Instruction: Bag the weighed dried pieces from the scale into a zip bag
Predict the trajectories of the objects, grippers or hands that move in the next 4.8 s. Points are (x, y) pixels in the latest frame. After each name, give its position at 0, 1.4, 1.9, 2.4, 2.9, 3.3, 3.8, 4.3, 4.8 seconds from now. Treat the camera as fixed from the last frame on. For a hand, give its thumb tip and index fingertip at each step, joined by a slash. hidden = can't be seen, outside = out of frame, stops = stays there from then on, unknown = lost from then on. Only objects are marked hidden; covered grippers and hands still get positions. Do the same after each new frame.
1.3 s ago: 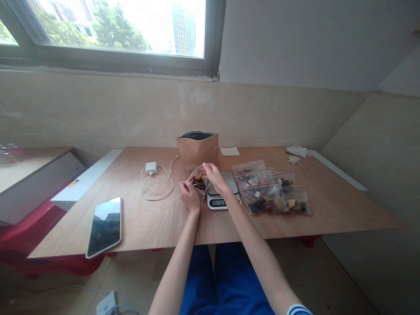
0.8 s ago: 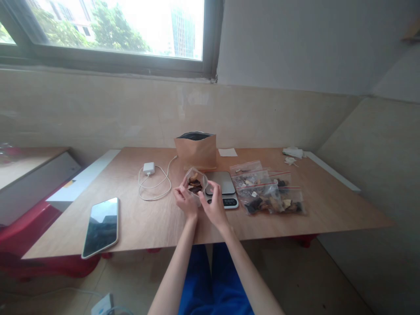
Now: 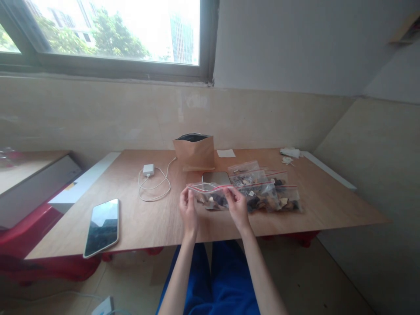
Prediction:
clear zip bag of dried pieces: (211, 198) (215, 210) stops
left hand: (190, 191)/(191, 186) (194, 198)/(196, 199) (194, 199)/(196, 200) (194, 198)/(197, 199) (194, 199)/(199, 202) (198, 199)/(198, 202) (198, 199)/(197, 201) (202, 200)/(202, 199) (204, 200)/(204, 200)
right hand: (225, 187)/(218, 189) (237, 197)/(231, 195) (236, 196)/(232, 197) (237, 196)/(232, 197) (233, 198)/(230, 198) (233, 198)/(231, 198) (233, 198)/(231, 198) (230, 198)/(228, 196) (230, 199)/(227, 198)

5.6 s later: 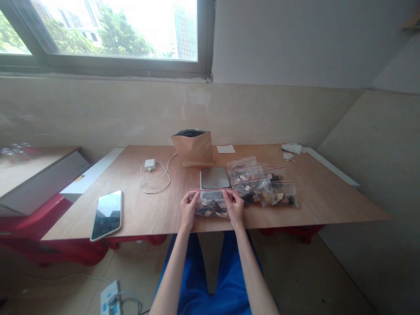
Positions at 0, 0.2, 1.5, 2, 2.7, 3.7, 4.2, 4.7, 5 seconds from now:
left hand: (199, 193)/(201, 193) (199, 193)/(200, 193) (199, 194)/(199, 193) (201, 195)/(201, 194) (201, 195)/(201, 194) (204, 195)/(204, 195) (206, 197)/(207, 199) stops
right hand: (224, 191)/(222, 192) (224, 192)/(222, 192) (221, 193)/(219, 193) (222, 193)/(220, 193) (221, 194)/(220, 191) (219, 194)/(219, 194) (218, 197)/(217, 197) stops

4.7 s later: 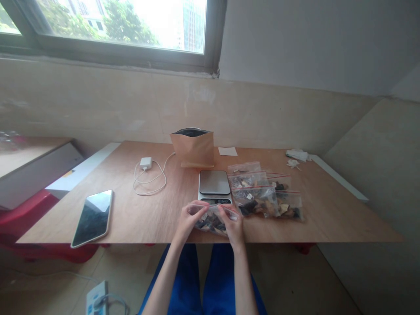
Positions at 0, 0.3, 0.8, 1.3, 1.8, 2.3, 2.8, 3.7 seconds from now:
clear zip bag of dried pieces: (213, 219) (212, 219) (210, 219) (209, 219) (206, 217) (209, 214) (208, 216) (255, 214)
left hand: (208, 207)/(209, 207) (207, 206)/(208, 207) (207, 205)/(209, 207) (209, 206)/(211, 209) (206, 205)/(208, 207) (198, 201)/(201, 202) (185, 199)/(199, 203) (190, 199)/(205, 208)
right hand: (220, 207)/(219, 208) (218, 207)/(215, 208) (215, 208)/(214, 210) (213, 208)/(210, 208) (210, 207)/(206, 207) (228, 203)/(217, 202) (232, 202)/(226, 206) (260, 207)/(257, 200)

